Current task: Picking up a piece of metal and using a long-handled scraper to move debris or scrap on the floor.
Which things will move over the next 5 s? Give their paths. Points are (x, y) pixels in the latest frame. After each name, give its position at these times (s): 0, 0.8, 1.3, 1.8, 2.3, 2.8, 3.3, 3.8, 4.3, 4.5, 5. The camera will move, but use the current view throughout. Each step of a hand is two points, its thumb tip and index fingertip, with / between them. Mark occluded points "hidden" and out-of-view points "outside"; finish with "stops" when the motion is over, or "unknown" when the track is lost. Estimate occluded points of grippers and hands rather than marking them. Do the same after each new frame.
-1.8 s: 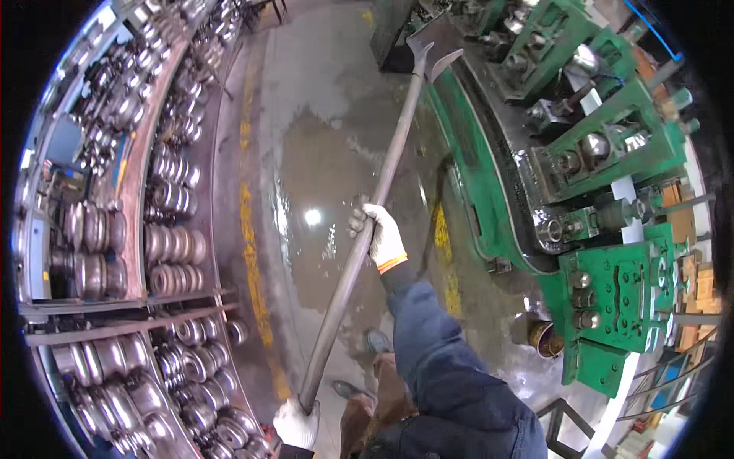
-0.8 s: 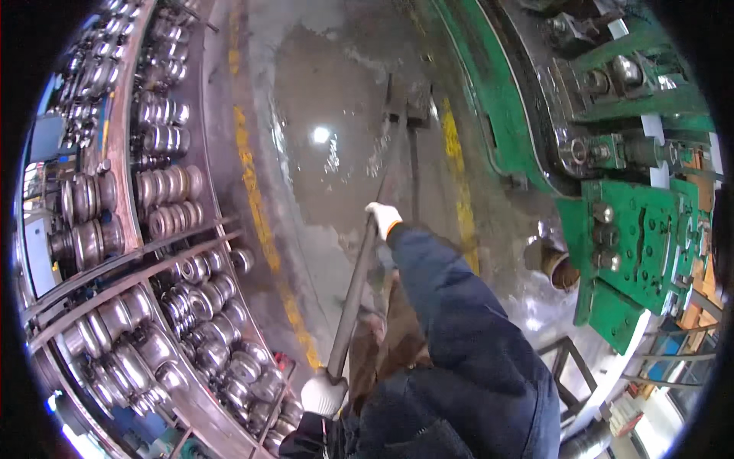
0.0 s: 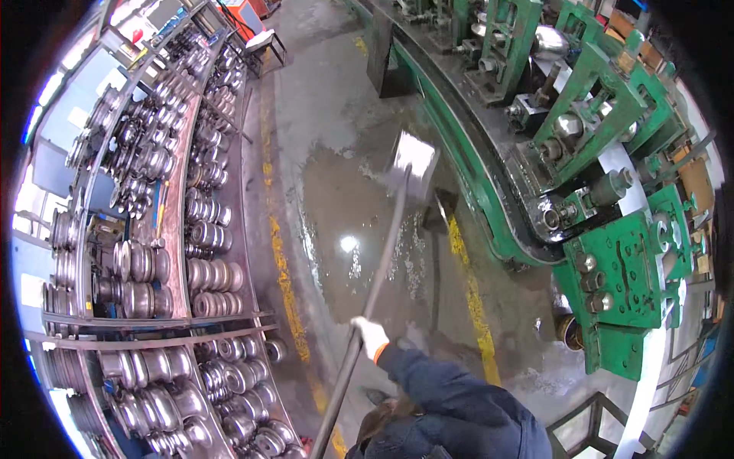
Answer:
long-handled metal shovel: (378, 281) (387, 248) (378, 226) (342, 383) (292, 321) (286, 210) (281, 331) (283, 222) (292, 201) (280, 273) (272, 209)
left hand: outside (364, 401)/(349, 404) (336, 425)/(320, 423) outside (244, 450)/(238, 446) (239, 371)/(232, 366) outside/(206, 455) (219, 341)/(213, 336) (215, 341)/(207, 332) (195, 405)/(189, 401) (199, 301)/(198, 300)
right hand: (355, 319)/(351, 324) (377, 263)/(376, 263) (365, 248)/(361, 253) (316, 429)/(318, 433) (284, 338)/(279, 341) (283, 229)/(285, 231) (262, 362)/(262, 366) (276, 234)/(273, 237) (275, 226)/(274, 233) (258, 302)/(258, 308) (266, 231)/(264, 231)

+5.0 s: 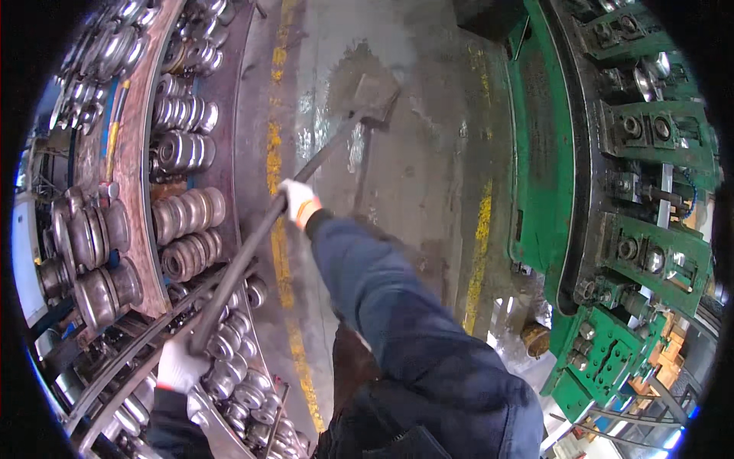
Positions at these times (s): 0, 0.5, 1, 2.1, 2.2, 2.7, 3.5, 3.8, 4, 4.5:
long-handled metal shovel: (305, 173) (393, 89) (318, 297) (316, 281) (301, 282) (322, 127) (343, 302) (372, 259) (415, 183) (411, 240)
left hand: (208, 357)/(200, 347) (230, 332)/(213, 327) outside outside outside (225, 317)/(211, 305) outside (310, 440)/(292, 436) (322, 388)/(307, 389) (298, 427)/(286, 419)
right hand: (281, 194)/(276, 193) (357, 106)/(351, 110) (275, 330)/(274, 334) (281, 308)/(280, 310) (266, 316)/(266, 319) (307, 127)/(304, 130) (300, 339)/(301, 341) (350, 279)/(350, 281) (388, 204)/(382, 207) (379, 267)/(375, 273)

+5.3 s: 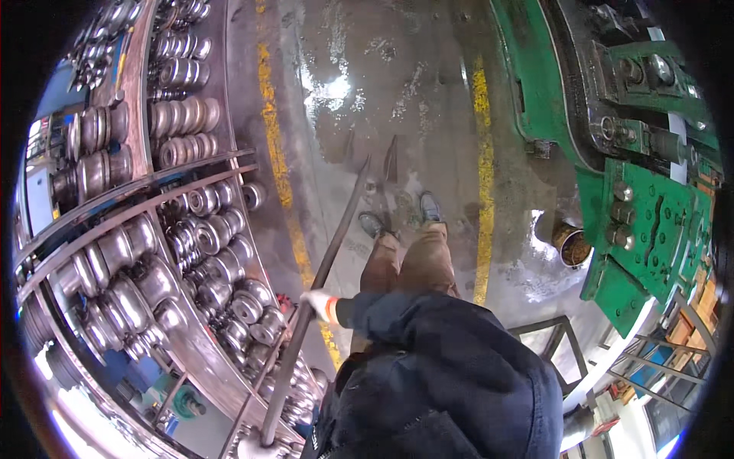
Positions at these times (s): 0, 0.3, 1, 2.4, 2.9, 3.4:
long-handled metal shovel: (328, 259) (369, 135) (390, 215) (416, 235) (468, 142) (499, 215)
left hand: (270, 438)/(260, 434) (299, 336)/(285, 331) (329, 419)/(308, 412) (341, 426)/(322, 425) (391, 351)/(378, 352) (396, 401)/(385, 404)
right hand: (299, 288)/(300, 294) (347, 148)/(345, 154) (358, 245)/(358, 250) (383, 263)/(384, 267) (438, 159)/(434, 162) (460, 233)/(455, 232)

